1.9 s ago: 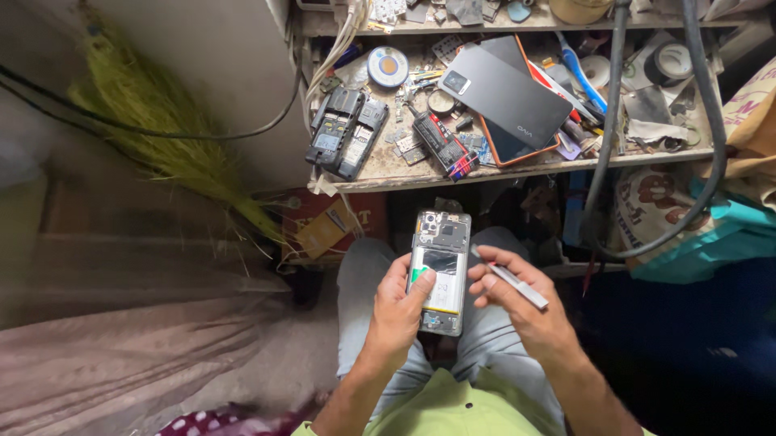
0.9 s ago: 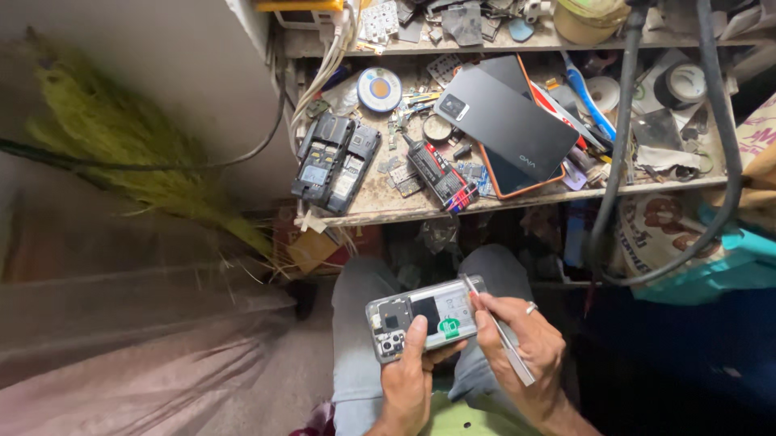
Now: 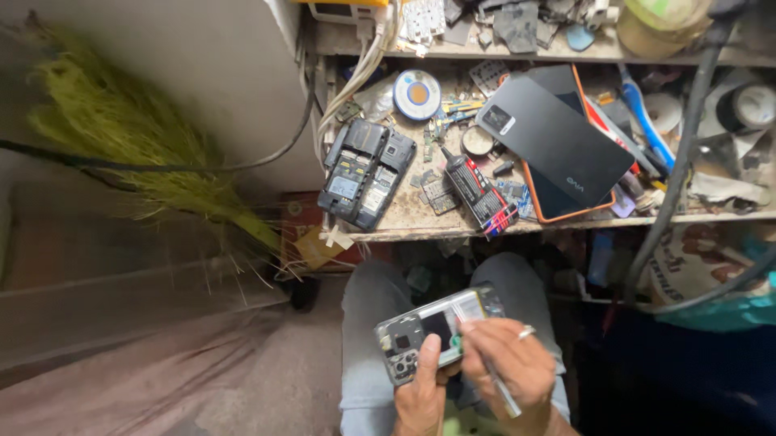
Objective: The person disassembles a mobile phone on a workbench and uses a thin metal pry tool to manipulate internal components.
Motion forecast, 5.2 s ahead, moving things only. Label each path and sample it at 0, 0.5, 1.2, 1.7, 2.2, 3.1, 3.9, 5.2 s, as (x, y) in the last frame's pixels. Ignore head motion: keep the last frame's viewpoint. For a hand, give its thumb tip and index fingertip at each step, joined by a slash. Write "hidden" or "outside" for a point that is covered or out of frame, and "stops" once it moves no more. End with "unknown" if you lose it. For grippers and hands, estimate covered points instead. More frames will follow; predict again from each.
opened smartphone with exposed battery: (440, 333) (439, 340) (452, 364) (441, 372) (445, 360) (459, 350) (457, 362) (463, 343)
thin metal pry tool: (490, 368) (484, 386) outside outside outside outside (536, 373) (471, 433)
left hand: (431, 346)/(430, 324) (428, 356)/(438, 340) (438, 381)/(448, 363) (435, 387)/(437, 362) (438, 380)/(450, 368) (435, 380)/(451, 368) (427, 371)/(445, 358) (432, 368)/(442, 362)
right hand: (469, 341)/(471, 331) (461, 356)/(465, 345) (458, 430)/(462, 419) (495, 407)/(499, 398) (462, 424)/(461, 409) (426, 435)/(420, 422) (519, 355)/(522, 331) (448, 414)/(447, 398)

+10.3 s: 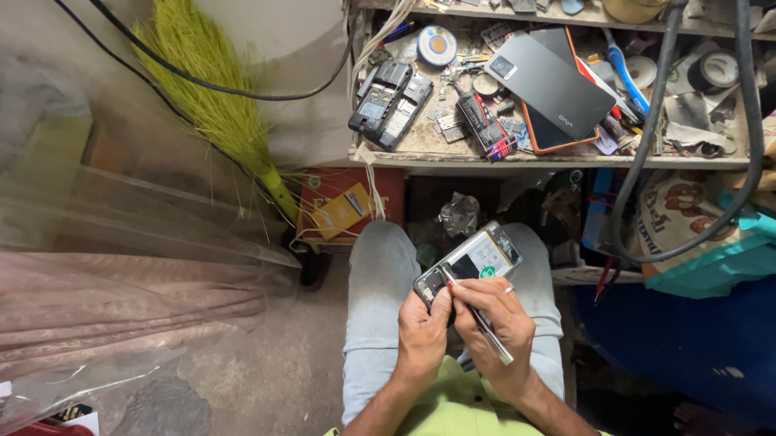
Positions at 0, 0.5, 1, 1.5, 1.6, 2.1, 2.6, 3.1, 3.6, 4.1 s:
opened smartphone with exposed battery: (468, 269) (467, 267) (467, 270) (466, 295) (467, 301) (476, 310) (477, 308) (484, 318) (474, 317) (471, 304)
thin metal pry tool: (479, 317) (475, 324) (484, 314) (522, 277) (494, 277) (491, 269) (511, 243) (494, 278) (523, 282) (531, 285)
left hand: (445, 292)/(451, 289) (444, 289)/(451, 288) (446, 292)/(451, 288) (443, 299)/(450, 288) (445, 303)/(453, 292) (447, 305)/(458, 296) (444, 303)/(456, 292) (455, 312)/(465, 299) (441, 302)/(457, 297) (409, 253)/(434, 276)
right hand: (458, 301)/(458, 287) (451, 307)/(452, 293) (463, 297)/(464, 283) (491, 277)/(495, 255) (468, 286)/(469, 265) (460, 275)/(464, 259) (481, 242)/(482, 232) (460, 292)/(471, 271) (497, 294)/(489, 286) (510, 288)/(502, 276)

